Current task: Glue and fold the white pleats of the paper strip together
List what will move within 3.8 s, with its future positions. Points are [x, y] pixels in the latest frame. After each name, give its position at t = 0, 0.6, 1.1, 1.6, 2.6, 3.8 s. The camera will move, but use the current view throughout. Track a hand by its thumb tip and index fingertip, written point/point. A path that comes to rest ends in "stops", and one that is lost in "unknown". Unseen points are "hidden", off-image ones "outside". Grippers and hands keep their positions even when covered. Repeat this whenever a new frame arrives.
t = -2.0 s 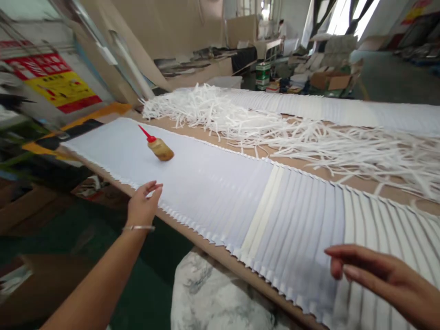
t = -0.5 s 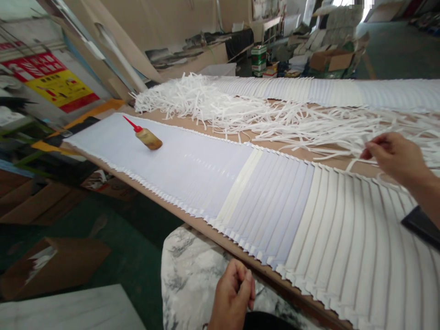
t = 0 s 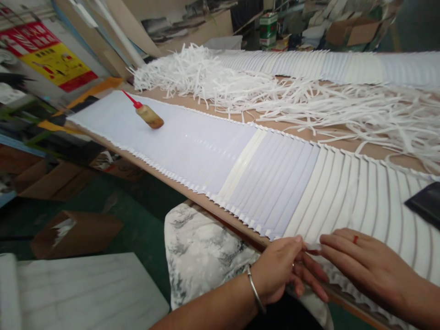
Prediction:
white paper strip: [318, 247] [308, 257] [298, 224] [297, 218] [299, 195] [299, 190]
left hand: [306, 235]/[318, 259] [303, 266]/[301, 279] [284, 251]/[283, 265] [281, 253]/[286, 239] [274, 247]/[281, 228] [269, 246]/[280, 228]
right hand: [339, 264]/[317, 259] [303, 265]/[307, 273] [290, 226]/[295, 230] [290, 221]/[295, 223] [315, 171]/[318, 173] [317, 155]/[319, 155]

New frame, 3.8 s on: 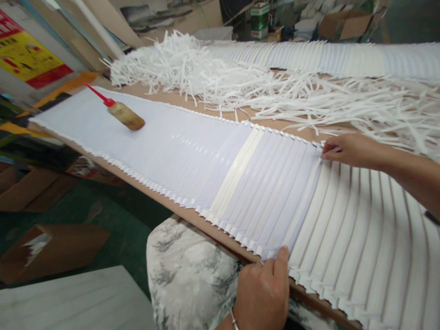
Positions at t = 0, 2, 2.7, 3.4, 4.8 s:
white paper strip: hidden [321, 257] [291, 246] [285, 234] [292, 199]
left hand: [274, 273]/[286, 249] [312, 286]/[315, 260] [279, 279]/[288, 287] [272, 269]/[278, 243] [263, 270]/[274, 245]
right hand: [322, 157]/[324, 157] [329, 251]/[336, 259] [289, 240]/[296, 244] [286, 232]/[294, 237] [314, 150]/[316, 151]

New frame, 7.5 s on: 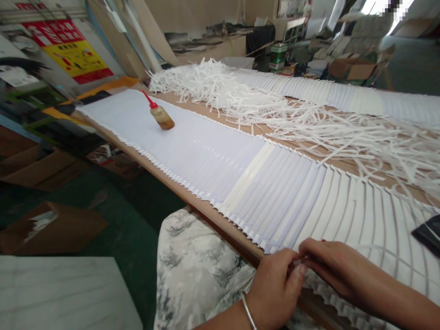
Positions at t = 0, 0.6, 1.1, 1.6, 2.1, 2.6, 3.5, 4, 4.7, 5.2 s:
white paper strip: [357, 246] [284, 228] [279, 217] [281, 210] [286, 194] [283, 195] [283, 196] stops
white paper strip: hidden hidden hidden hidden hidden hidden hidden [325, 163] [327, 220] [289, 233]
left hand: [302, 269]/[306, 272] [268, 253]/[271, 265] [264, 259]/[270, 245] [263, 257]/[269, 235] [259, 256]/[267, 235] [257, 256]/[267, 236] [254, 255]/[266, 235] [255, 261]/[270, 242] [299, 253]/[294, 267] [268, 255]/[271, 261]
right hand: [305, 263]/[304, 267] [281, 234]/[285, 238] [279, 223]/[283, 226] [281, 216]/[287, 218] unknown

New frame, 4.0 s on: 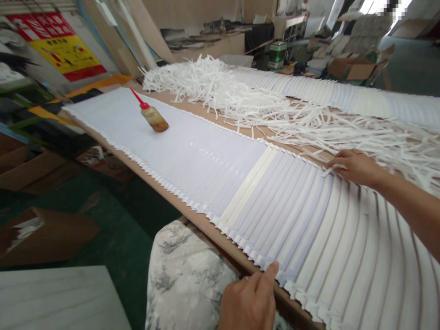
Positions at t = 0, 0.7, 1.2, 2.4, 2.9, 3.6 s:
white paper strip: [333, 170] [345, 245] [299, 255] [289, 217] [289, 211] [288, 209]
left hand: [260, 290]/[278, 267] [313, 286]/[306, 299] [275, 283]/[278, 289] [262, 275]/[268, 251] [258, 274]/[267, 252] [253, 274]/[266, 251]
right hand: [337, 169]/[333, 170] [324, 300]/[294, 286] [283, 259]/[289, 267] [297, 203]/[301, 205] [302, 185]/[305, 187] [311, 167]/[314, 168]

